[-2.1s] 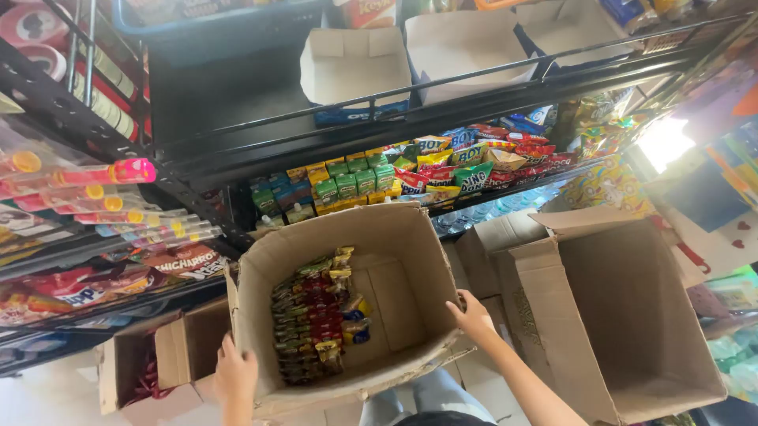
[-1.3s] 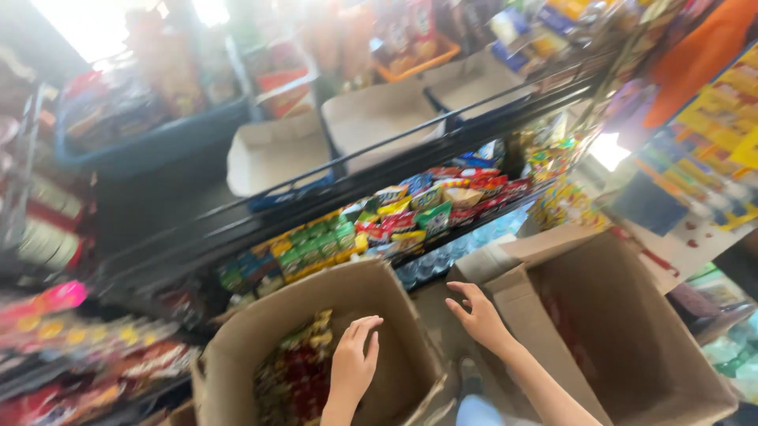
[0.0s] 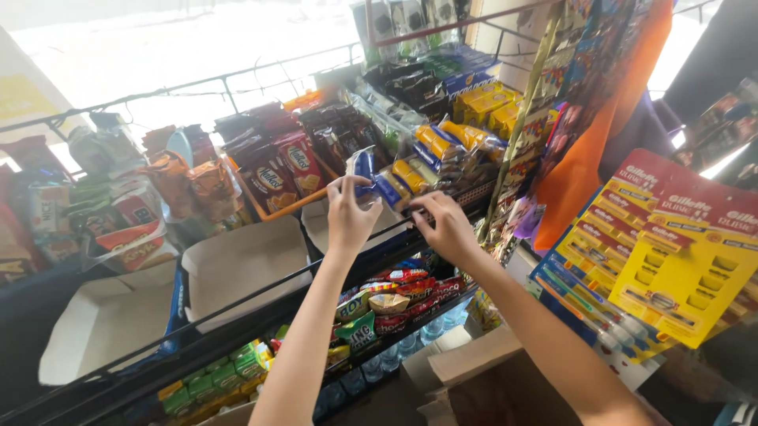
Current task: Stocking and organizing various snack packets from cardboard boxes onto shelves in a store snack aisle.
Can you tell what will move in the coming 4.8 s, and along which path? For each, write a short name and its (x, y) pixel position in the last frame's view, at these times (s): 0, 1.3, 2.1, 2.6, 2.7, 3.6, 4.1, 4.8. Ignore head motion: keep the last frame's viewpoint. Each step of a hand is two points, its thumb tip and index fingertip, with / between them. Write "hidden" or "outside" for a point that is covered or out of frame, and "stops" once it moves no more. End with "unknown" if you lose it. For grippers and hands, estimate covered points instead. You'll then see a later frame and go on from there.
blue banana bar packet: (364, 168) (263, 409) outside outside outside outside outside outside
blue and yellow cheese bar packet: (392, 189) (338, 327) outside outside outside outside outside outside
left hand: (378, 201)/(364, 183) outside/(232, 407) outside outside outside outside outside outside
right hand: (416, 216)/(415, 203) (373, 300)/(363, 294) outside outside outside outside outside outside

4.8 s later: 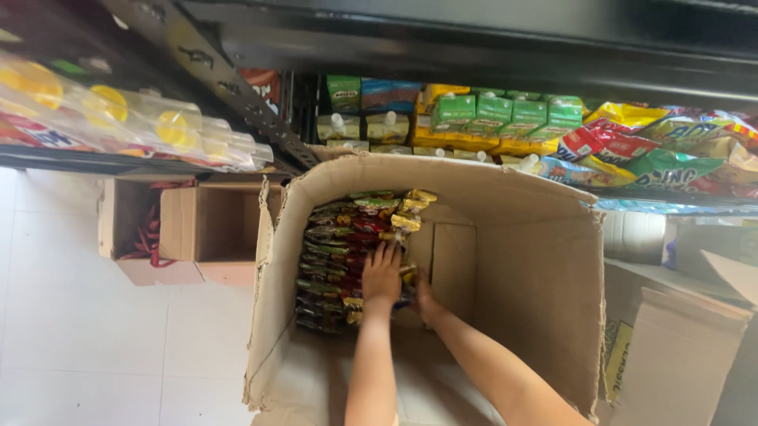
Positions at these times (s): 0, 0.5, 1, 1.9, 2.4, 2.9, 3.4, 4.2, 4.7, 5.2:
large open cardboard box: (426, 290) (426, 290) (426, 290) (417, 300) (433, 269) (422, 269) (431, 273) (426, 270) (464, 270) (464, 270)
blue banana bar packet: (400, 298) (398, 307) (395, 317) stops
left hand: (394, 267)/(397, 247) (401, 269)/(403, 250) (386, 271)/(390, 253) (420, 319)/(421, 302) (414, 317)/(414, 291) (426, 311)/(424, 289) (441, 327)/(435, 300) (430, 312)/(420, 290) (426, 305)/(412, 282) (444, 297)/(430, 287)
right hand: (420, 267)/(403, 274) (403, 273)/(397, 271) (410, 287)/(406, 288) (538, 327)/(536, 310) (559, 328)/(550, 315) (561, 339)/(555, 333) (575, 354)/(562, 334) (561, 330)/(552, 317) (556, 329)/(550, 293) (574, 328)/(566, 297)

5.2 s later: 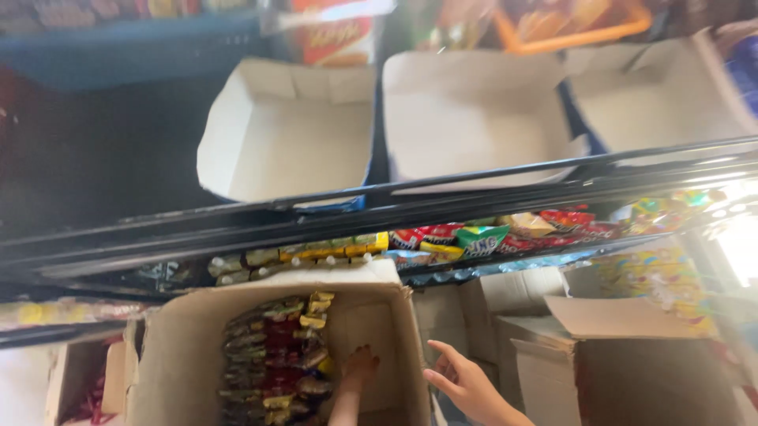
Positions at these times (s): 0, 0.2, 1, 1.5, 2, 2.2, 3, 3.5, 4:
blue and yellow cheese bar packet: hidden hidden outside outside outside outside (611, 359) (280, 352) (285, 350)
blue and yellow cheese bar packet: hidden hidden outside outside outside outside (755, 225) (392, 339) (365, 345)
left hand: (378, 357)/(368, 350) (392, 351)/(385, 350) (739, 141)/(748, 133) outside (740, 168)/(727, 123) (742, 174)/(722, 126) (618, 378)/(610, 308) (294, 356)/(266, 336) (294, 356)/(278, 343)
right hand: (427, 375)/(429, 347) (437, 359)/(434, 338) outside outside outside outside (736, 249)/(755, 203) (401, 345)/(400, 314) (368, 343)/(368, 332)

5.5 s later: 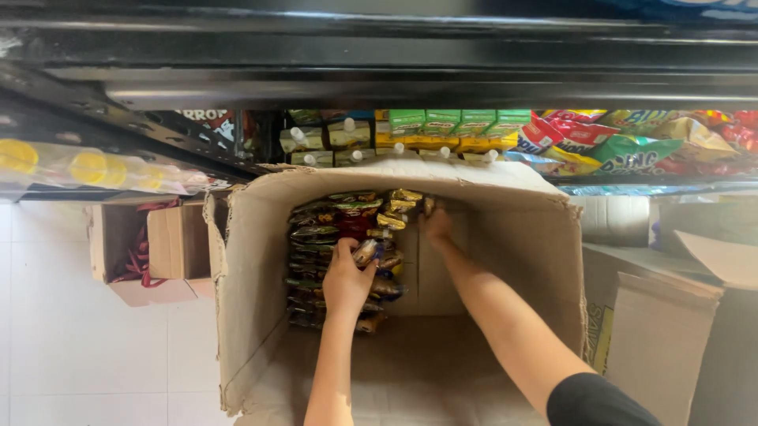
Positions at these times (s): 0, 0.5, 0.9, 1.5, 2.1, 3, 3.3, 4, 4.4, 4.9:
blue and yellow cheese bar packet: (367, 252) (376, 247) (383, 243) (409, 221) (423, 217) (415, 218) (414, 217) (415, 224) (394, 234) (394, 234)
blue and yellow cheese bar packet: (428, 207) (405, 207) (418, 204) (410, 204) (403, 200) stops
left hand: (374, 262)/(353, 248) (383, 257)/(365, 242) (389, 258)/(373, 240) (414, 238)/(401, 214) (397, 226)/(403, 194) (400, 236)/(407, 199) (401, 258)/(394, 207) (385, 246)/(389, 214) (388, 253)/(378, 224) (604, 293)/(582, 272)
right hand: (420, 214)/(432, 213) (406, 215)/(413, 200) (427, 210)/(425, 196) (427, 221)/(429, 199) (418, 227)/(427, 207) (413, 230)/(419, 195) (417, 227)/(423, 206) (419, 244)/(427, 224) (407, 271)/(404, 272) (672, 251)/(646, 228)

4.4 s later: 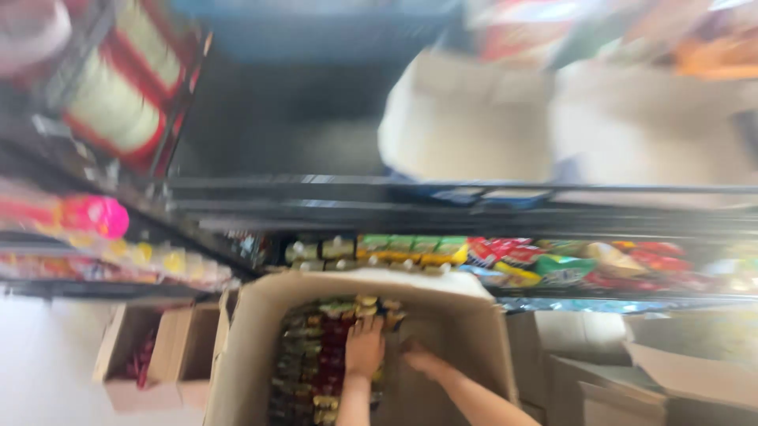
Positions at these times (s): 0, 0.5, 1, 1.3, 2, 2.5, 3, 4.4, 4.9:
blue and yellow cheese bar packet: hidden outside outside outside outside outside outside (381, 352) (377, 350)
blue banana bar packet: hidden outside outside outside outside outside outside (386, 337) (379, 334)
left hand: (380, 334)/(372, 307) (537, 381)/(522, 362) outside outside outside outside outside (380, 360)/(377, 337) (365, 360)/(368, 339)
right hand: (399, 354)/(397, 355) (597, 350)/(579, 329) outside outside outside outside outside (384, 345)/(385, 340) (389, 343)/(381, 348)

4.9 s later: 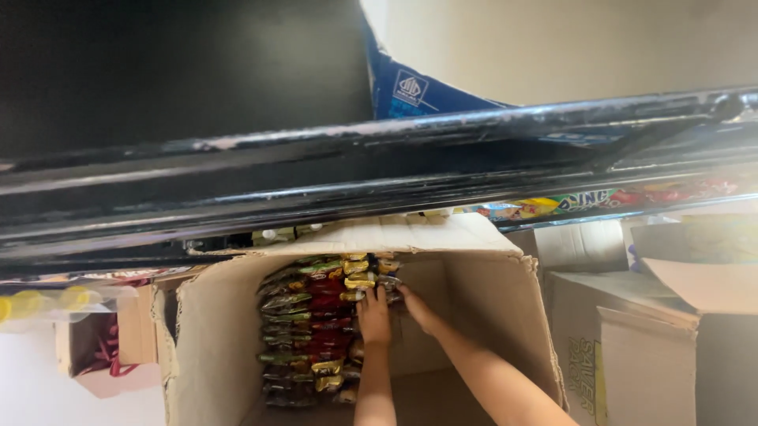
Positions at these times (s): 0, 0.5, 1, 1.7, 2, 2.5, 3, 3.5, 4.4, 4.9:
blue and yellow cheese bar packet: (390, 296) (382, 310) stops
blue and yellow cheese bar packet: outside outside outside outside outside outside outside hidden (380, 359) (387, 335)
blue and yellow cheese bar packet: outside outside outside outside outside outside outside outside (399, 301) (402, 310)
left hand: (378, 308)/(379, 286) (390, 309)/(376, 293) (628, 386)/(639, 373) outside outside outside outside outside (381, 368)/(378, 333) (390, 339)/(386, 322)
right hand: (400, 285)/(393, 289) (407, 287)/(399, 292) (598, 334)/(573, 316) outside outside outside outside outside (393, 314)/(399, 293) (395, 316)/(404, 302)

